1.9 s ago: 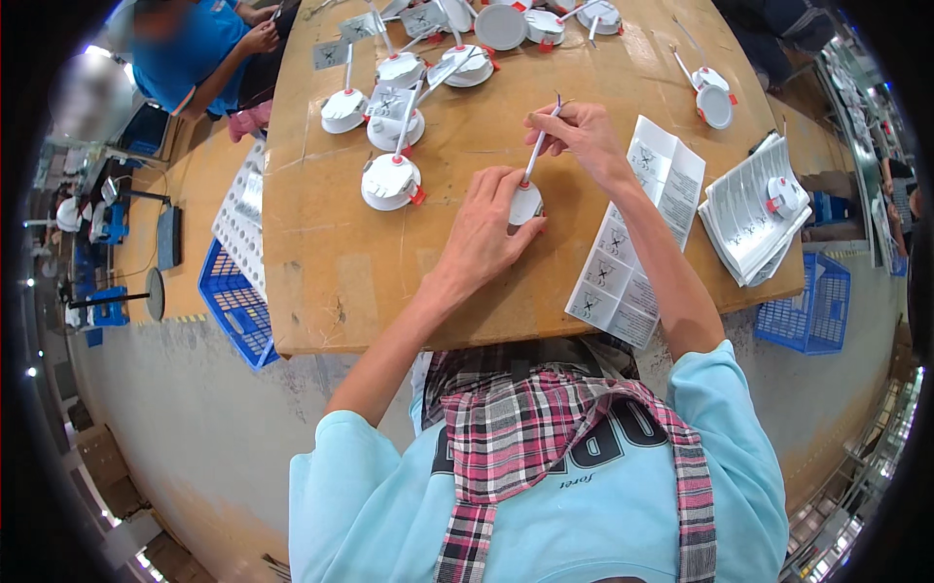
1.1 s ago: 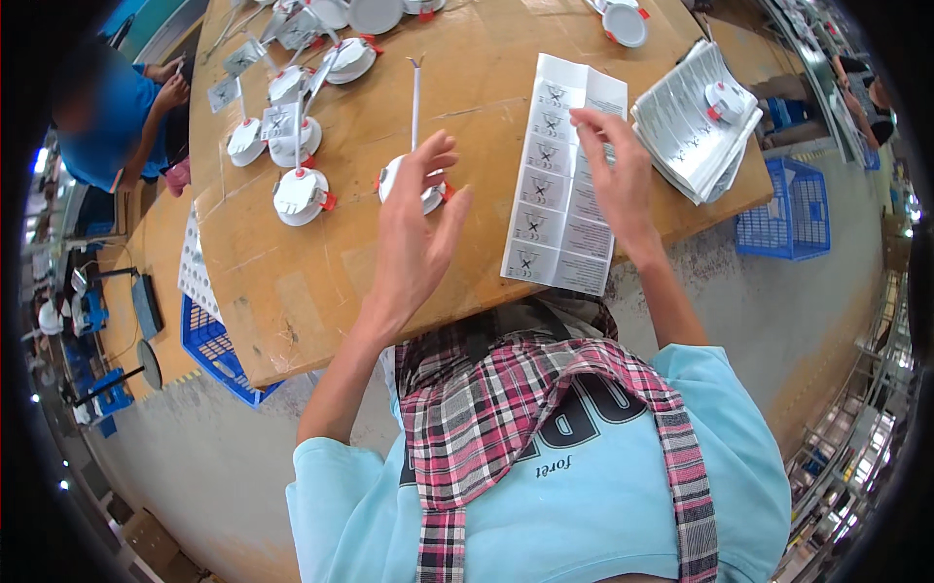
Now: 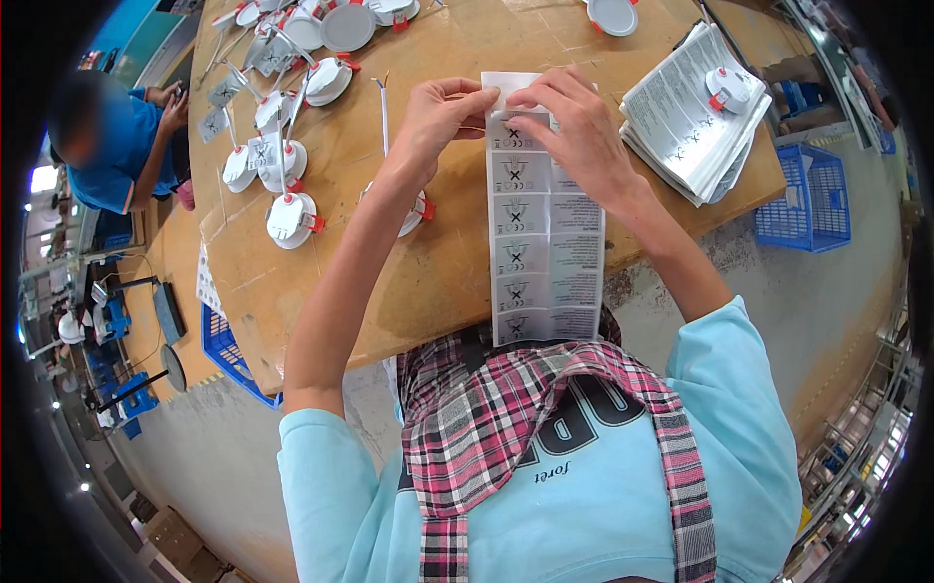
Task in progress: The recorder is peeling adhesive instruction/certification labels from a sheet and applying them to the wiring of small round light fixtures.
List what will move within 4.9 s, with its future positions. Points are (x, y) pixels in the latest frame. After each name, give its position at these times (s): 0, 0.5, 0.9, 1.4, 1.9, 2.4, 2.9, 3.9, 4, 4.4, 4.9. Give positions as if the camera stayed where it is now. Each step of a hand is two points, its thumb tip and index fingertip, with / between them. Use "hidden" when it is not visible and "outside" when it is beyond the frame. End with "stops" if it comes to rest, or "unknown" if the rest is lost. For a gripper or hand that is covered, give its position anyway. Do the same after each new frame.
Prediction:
long backing sheet of silver labels: (546, 211) (554, 212) (554, 213) (559, 213) (557, 189) (538, 173) stops
silver adhesive certification label: (540, 133) (546, 133) (549, 133) (550, 134) (577, 131) (654, 143) (495, 134) (384, 188) (380, 184) (367, 151) (369, 150)
left hand: (495, 90)/(496, 99) (504, 93)/(500, 90) (510, 94)/(503, 90) (515, 94)/(510, 86) (484, 88)/(475, 77) (500, 76)/(459, 51) (492, 136)/(499, 123) (329, 176)/(369, 152) (364, 177)/(378, 163) (358, 149)/(363, 148) (358, 148)/(361, 147)
right hand: (519, 121)/(522, 104) (522, 121)/(534, 112) (528, 121)/(540, 111) (538, 125)/(544, 115) (579, 142)/(592, 134) (664, 90)/(665, 80) (548, 111)/(548, 84) (423, 163)/(437, 156) (423, 162)/(435, 155) (406, 130)/(413, 124) (404, 130)/(410, 121)

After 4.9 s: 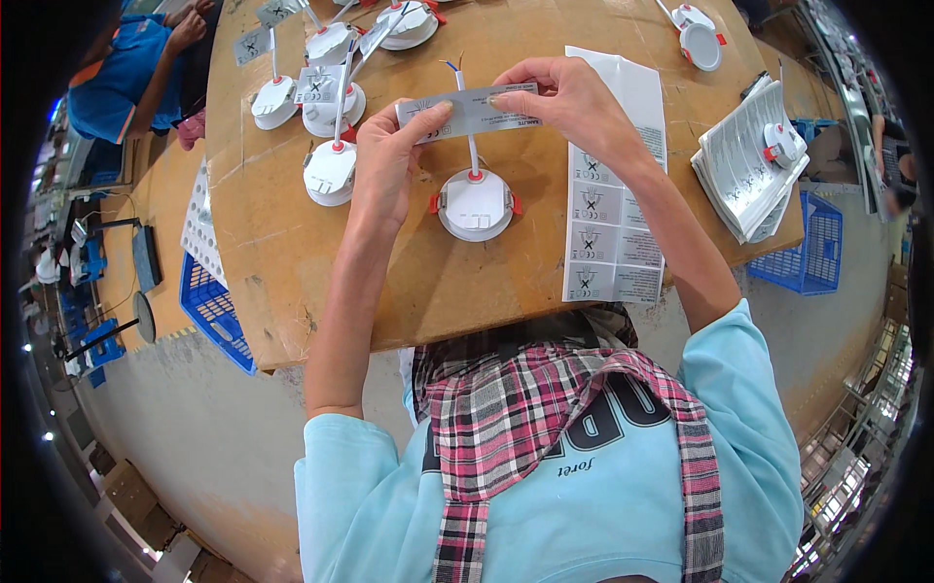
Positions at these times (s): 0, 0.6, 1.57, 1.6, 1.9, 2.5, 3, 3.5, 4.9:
silver adhesive certification label: (468, 112) (470, 116) (511, 114) (506, 112) (491, 110) (496, 118) (509, 127) (500, 126) (504, 100)
left hand: (442, 107)/(442, 107) (442, 108)/(445, 106) (507, 209)/(459, 147) (508, 209)/(460, 146) (508, 212)/(457, 147) (448, 113)/(460, 93) (521, 76)/(564, 100) (518, 70)/(574, 120) (484, 80)/(499, 79)
right hand: (501, 101)/(501, 94) (504, 103)/(505, 92) (496, 94)/(512, 104) (498, 91)/(513, 102) (490, 108)/(504, 109) (503, 115)/(505, 103) (510, 115)/(515, 103) (517, 119)/(516, 109) (535, 99)/(537, 95)

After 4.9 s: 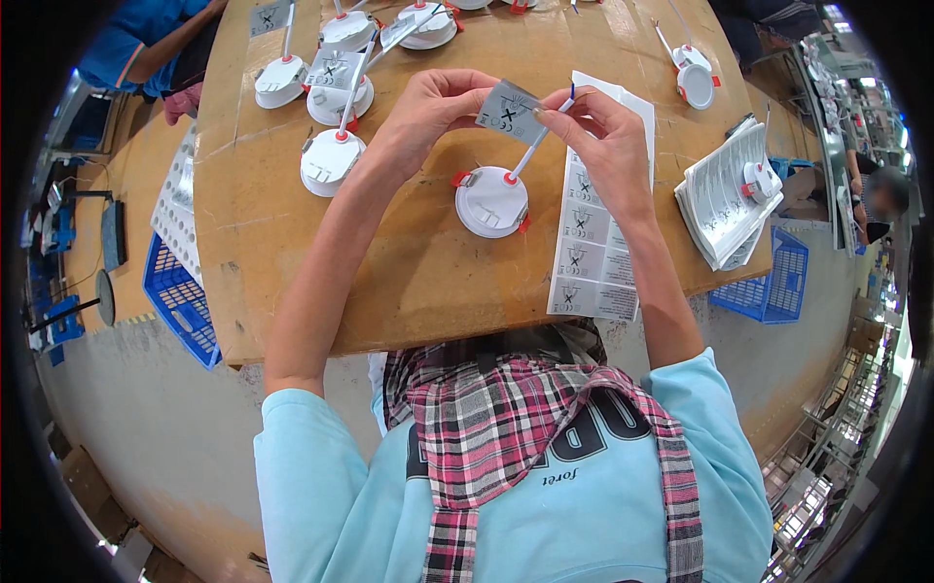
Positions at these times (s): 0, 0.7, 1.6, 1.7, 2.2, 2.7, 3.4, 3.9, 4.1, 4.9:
round white light fixture with cable and red clips: (490, 201) (490, 201) (491, 200) (491, 200) (489, 199) (489, 198) (498, 199) (505, 200) stops
left hand: (496, 91)/(508, 93) (491, 90)/(504, 94) (496, 92)/(506, 94) (497, 93)/(506, 95) (500, 93)/(507, 91) (492, 92)/(497, 93) (486, 101)/(494, 98) (499, 107)/(504, 102) stops
right hand: (544, 117)/(545, 114) (541, 116)/(541, 110) (543, 117)/(549, 97) (544, 118)/(552, 90) (543, 115)/(534, 102) (533, 111)/(524, 106) (537, 120)/(532, 114) (547, 114)/(539, 114) (546, 116)/(539, 114) (543, 115)/(540, 101)

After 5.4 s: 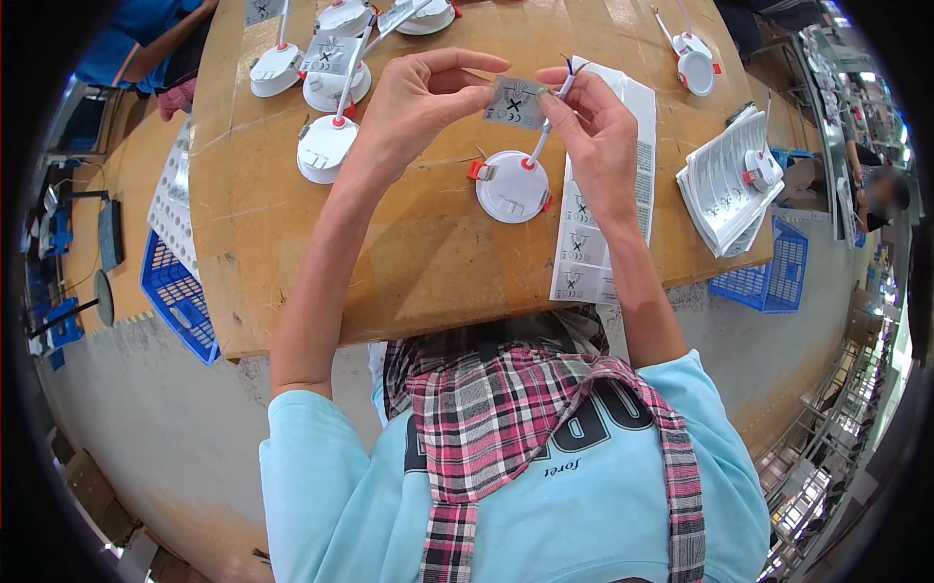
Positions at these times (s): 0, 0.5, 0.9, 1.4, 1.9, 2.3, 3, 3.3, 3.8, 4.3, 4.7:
round white light fixture with cable and red clips: (511, 185) (516, 185) (529, 183) (530, 178) (534, 178) (533, 180) (496, 180) (491, 187) (488, 189) (481, 188) (478, 185)
silver adhesive certification label: (518, 102) (531, 104) (568, 121) (566, 126) (570, 131) (570, 125) (558, 129) (554, 141) (566, 138) (539, 148) (537, 157)
left hand: (492, 93)/(503, 67) (499, 98)/(500, 48) (546, 129)/(560, 55) (542, 118)/(543, 60) (555, 127)/(558, 79) (562, 136)/(554, 131) (511, 84)/(506, 88) (520, 97)/(516, 106) (517, 98)/(520, 104) (516, 97)/(522, 96) (501, 92)/(518, 80)
right hand: (545, 99)/(542, 81) (576, 91)/(604, 61) (570, 130)/(574, 131) (586, 136)/(572, 133) (580, 131)/(579, 135) (577, 128)/(571, 138) (596, 171)/(608, 180) (597, 202)/(600, 190) (580, 116)/(564, 48) (558, 157)/(536, 103) (535, 130)/(526, 119)

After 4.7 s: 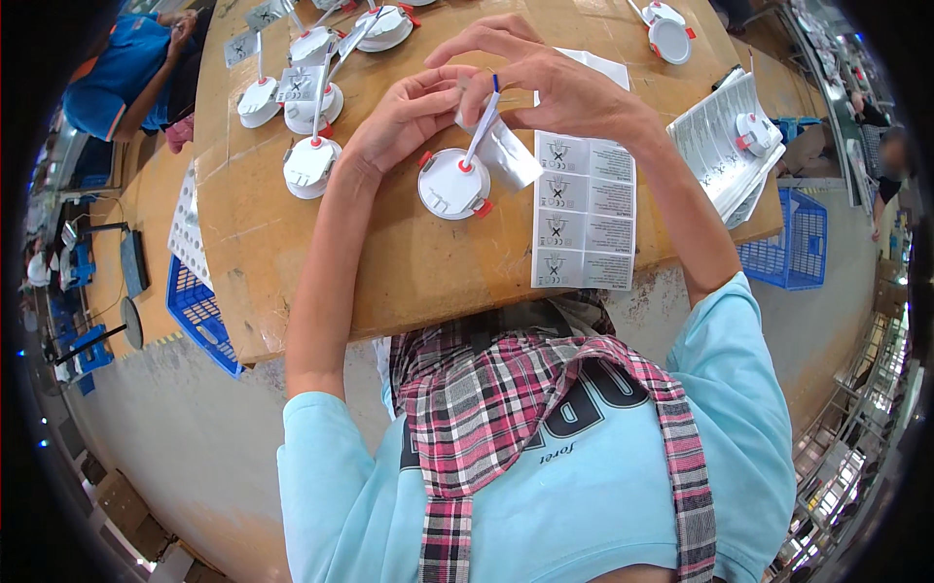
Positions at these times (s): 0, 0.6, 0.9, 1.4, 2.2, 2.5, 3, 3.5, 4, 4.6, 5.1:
round white light fixture with cable and red clips: (452, 184) (451, 170) (409, 157) (428, 177) (428, 177) (428, 177) (428, 177) (428, 177) (438, 184) (445, 175) (440, 180)
silver adhesive certification label: (502, 149) (493, 144) (508, 139) (521, 142) (456, 109) (450, 100) (448, 100) (447, 103) (464, 106) (472, 97) (470, 99)
left hand: (457, 92)/(480, 77) (462, 145)/(470, 128) (415, 116)/(416, 117) (482, 156)/(424, 88) (432, 97)/(434, 95) (423, 87)/(426, 87) (420, 88)/(424, 86) (422, 89)/(432, 88) (439, 90)/(453, 94) (474, 183)/(417, 122) (455, 163)/(417, 113)
right hand: (494, 122)/(478, 114) (501, 108)/(503, 96) (523, 136)/(538, 121) (519, 152)/(530, 142) (489, 116)/(497, 115) (478, 107)/(486, 105) (477, 105)/(485, 104) (482, 107)/(486, 98) (457, 86)/(471, 87) (477, 74)/(493, 82) (475, 93)/(489, 92)

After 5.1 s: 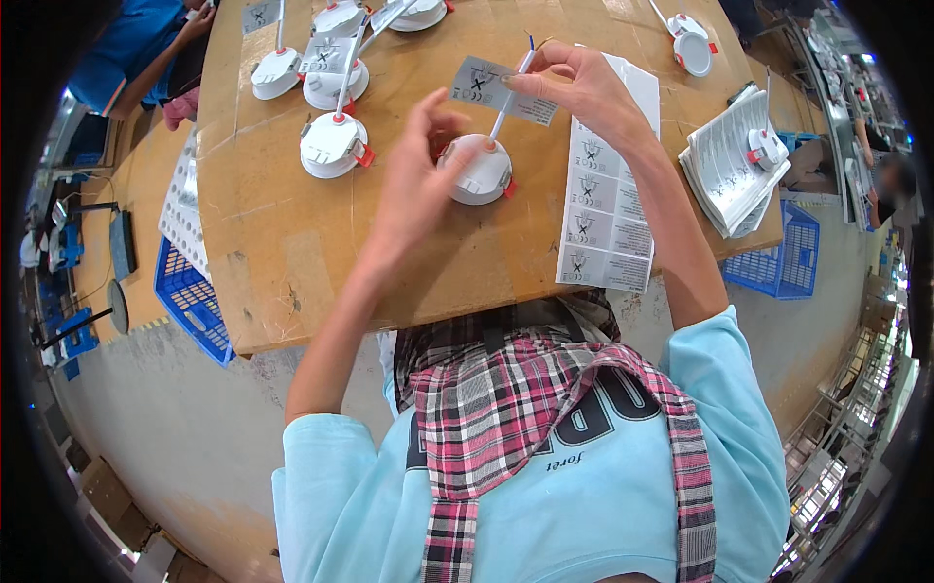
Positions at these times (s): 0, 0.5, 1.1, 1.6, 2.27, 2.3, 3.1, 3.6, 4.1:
silver adhesive certification label: (505, 90) (510, 109) (498, 105) (499, 87) (495, 86) (495, 86) (495, 83) (494, 80) (490, 116)
left hand: (484, 153)/(445, 99) (548, 76)/(577, 95) (520, 84)/(539, 90) (490, 71)/(500, 70) (482, 77)/(490, 75) (482, 78)/(489, 75) (473, 70)/(480, 71) (472, 69)/(476, 68) (505, 94)/(500, 99)
right hand: (513, 85)/(522, 85) (520, 97)/(524, 86) (524, 102)/(532, 89) (520, 87)/(534, 84) (518, 86)/(529, 87) (517, 86)/(529, 87) (504, 91)/(522, 81) (506, 91)/(527, 77) (508, 117)/(530, 107)

